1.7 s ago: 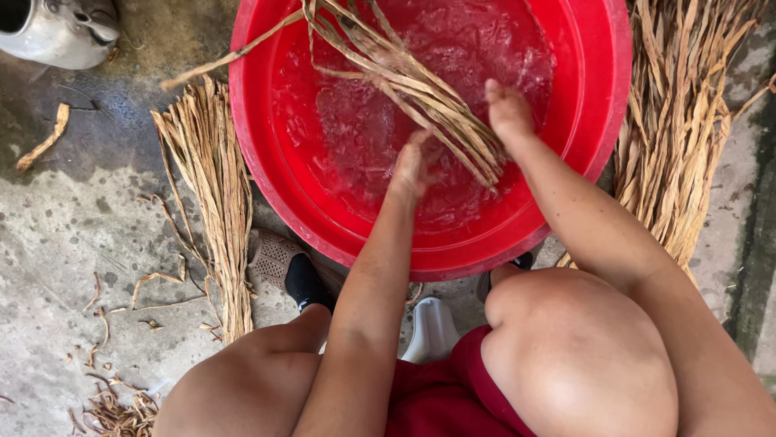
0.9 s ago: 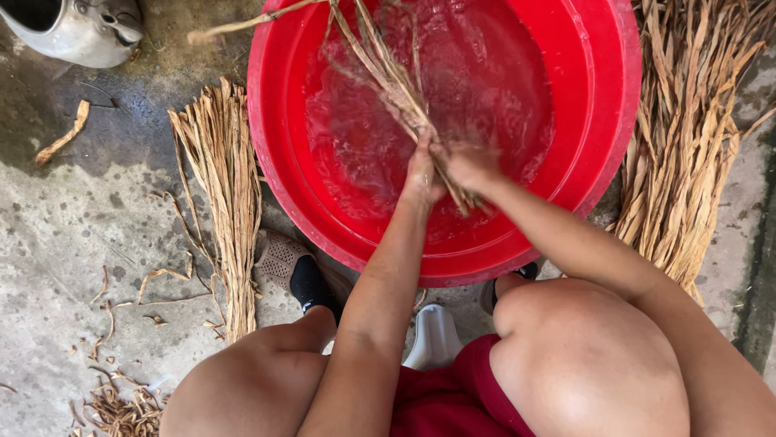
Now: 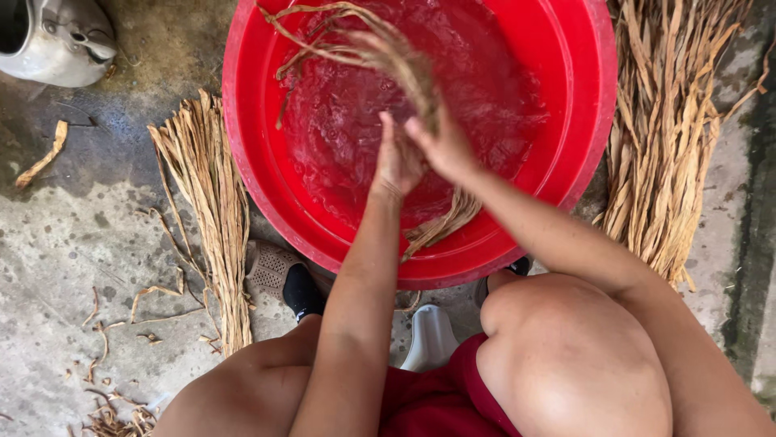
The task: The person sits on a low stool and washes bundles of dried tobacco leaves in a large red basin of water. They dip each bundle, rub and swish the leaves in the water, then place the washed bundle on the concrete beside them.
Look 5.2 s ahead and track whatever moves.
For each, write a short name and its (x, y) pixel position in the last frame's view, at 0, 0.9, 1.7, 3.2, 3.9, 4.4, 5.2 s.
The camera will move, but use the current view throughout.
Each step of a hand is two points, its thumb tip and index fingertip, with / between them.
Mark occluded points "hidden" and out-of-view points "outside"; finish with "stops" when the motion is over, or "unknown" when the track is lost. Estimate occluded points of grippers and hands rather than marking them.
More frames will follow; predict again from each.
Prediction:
bundle of dried tobacco leaves: (415, 87) (402, 104) (481, 150) (463, 182) (428, 133) (420, 141) (414, 142)
left hand: (380, 114)/(416, 113) (401, 115)/(426, 101) (492, 176)/(492, 166) (473, 137)/(480, 158) (429, 129)/(427, 121) (420, 124)/(430, 121) (437, 134)/(434, 130)
right hand: (411, 128)/(426, 91) (410, 134)/(401, 108) (439, 115)/(442, 108) (443, 99)/(444, 109) (449, 105)/(454, 112) (438, 109)/(432, 101) (433, 118)/(434, 118)

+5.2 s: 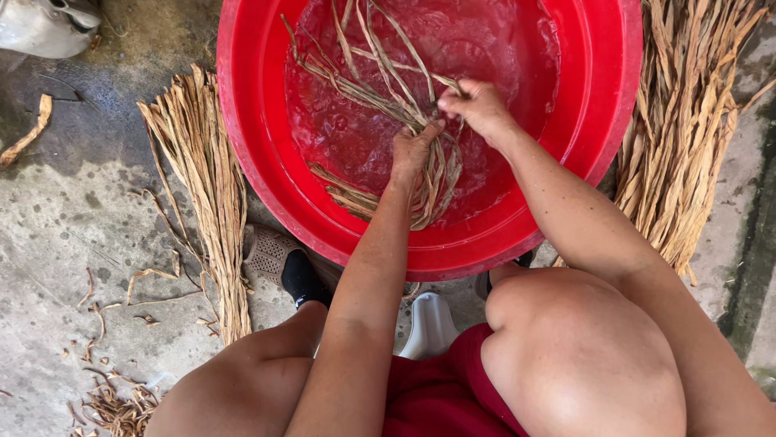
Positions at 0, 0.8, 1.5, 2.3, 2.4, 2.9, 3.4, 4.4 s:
bundle of dried tobacco leaves: (418, 125) (414, 123) (418, 122) (420, 122) (420, 120) (418, 118) (412, 112) (440, 103)
left hand: (442, 118)/(439, 113) (443, 122)/(439, 121) (447, 124)/(441, 120) (449, 128)/(445, 127) (448, 127)/(444, 128) (441, 120)/(433, 123) (397, 96)/(438, 79) (437, 82)/(443, 87)
right hand: (439, 101)/(440, 100) (458, 74)/(456, 76) (454, 78)/(454, 69) (487, 13)/(487, 12) unknown

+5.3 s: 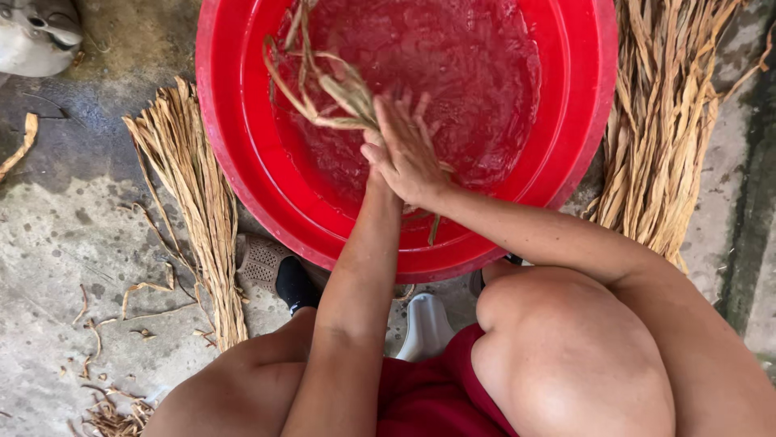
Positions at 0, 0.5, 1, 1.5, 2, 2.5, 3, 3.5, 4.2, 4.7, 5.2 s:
bundle of dried tobacco leaves: (360, 103) (383, 89) (380, 90) (364, 88) (377, 77) (414, 84) (417, 88) (398, 80) (407, 76) (419, 85) (427, 51)
left hand: (394, 96)/(417, 74) (382, 82)/(378, 85) (404, 127)/(430, 118) (374, 118)/(401, 102) (390, 109)/(415, 106) (457, 146)/(449, 147) (458, 150)/(463, 152) (409, 114)/(438, 108) (400, 103)/(433, 106) (440, 148)/(447, 150) (447, 135)/(444, 134)
right hand: (371, 130)/(380, 89) (434, 92)/(437, 88) (391, 138)/(412, 97) (382, 136)/(373, 116) (408, 116)/(406, 105) (465, 141)/(471, 142) (472, 146)/(470, 136) (424, 109)/(427, 90) (427, 122)/(420, 132) (451, 172)/(447, 165) (470, 104)/(464, 104)

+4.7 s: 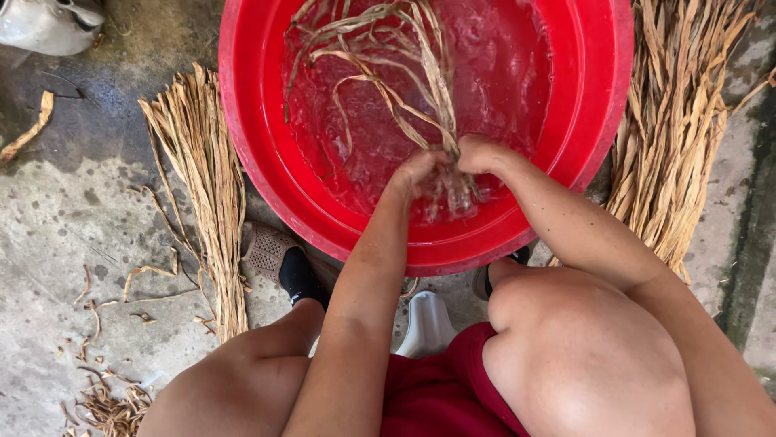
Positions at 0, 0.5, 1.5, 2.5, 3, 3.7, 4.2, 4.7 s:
bundle of dried tobacco leaves: (430, 85) (440, 52) (541, 64) (431, 105) (618, 107) (641, 167) hidden hidden
left hand: (449, 148)/(456, 151) (456, 136)/(452, 135) outside (438, 98)/(445, 99) outside outside (86, 122)/(83, 109) (207, 211)/(204, 206)
right hand: (458, 173)/(454, 166) (480, 106)/(474, 107) (701, 152)/(696, 128) (507, 200)/(502, 186) (754, 218)/(750, 214) (630, 230)/(651, 227) (716, 157)/(754, 135) (567, 108)/(540, 42)

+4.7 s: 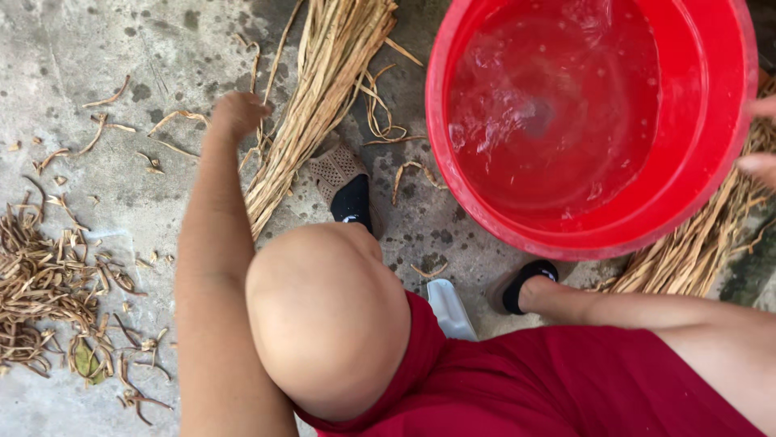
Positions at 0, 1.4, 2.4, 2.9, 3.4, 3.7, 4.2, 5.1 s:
bundle of dried tobacco leaves: hidden (292, 94) (162, 30) outside (533, 51) (492, 16) (732, 26) (515, 84)
left hand: (270, 108)/(264, 104) (294, 111)/(283, 98) (193, 55)/(185, 49) (154, 23)/outside (466, 99)/(479, 42) (347, 95)/(344, 45) (211, 124)/(187, 88) (509, 144)/(483, 154)
right hand: (691, 168)/(700, 113) (681, 185)/(682, 153) (687, 158)/(698, 121) (701, 75)/(718, 16) (536, 114)/outside (622, 26)/(628, 8) outside (519, 144)/(518, 146)

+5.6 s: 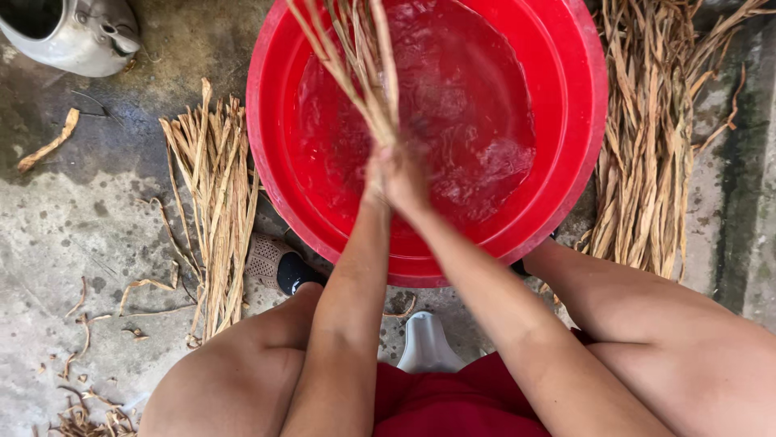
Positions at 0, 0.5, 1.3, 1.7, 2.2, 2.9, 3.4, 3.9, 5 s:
bundle of dried tobacco leaves: (373, 91) (382, 96) (394, 93) (417, 98) (425, 105) (364, 100) (363, 106) (426, 112) (368, 101)
left hand: (388, 128)/(414, 128) (384, 133)/(408, 134) (384, 125)/(405, 124) (424, 127)/(421, 130) (409, 132)/(425, 140) (374, 126)/(392, 120) (374, 113)/(400, 117) (443, 151)/(432, 151) (391, 122)/(403, 114)
right hand: (389, 136)/(389, 134) (397, 135)/(389, 136) (382, 127)/(381, 106) (419, 105)/(412, 105) (409, 109)/(408, 107) (368, 131)/(362, 116) (376, 126)/(357, 101) (442, 82)/(450, 84) (382, 117)/(372, 108)

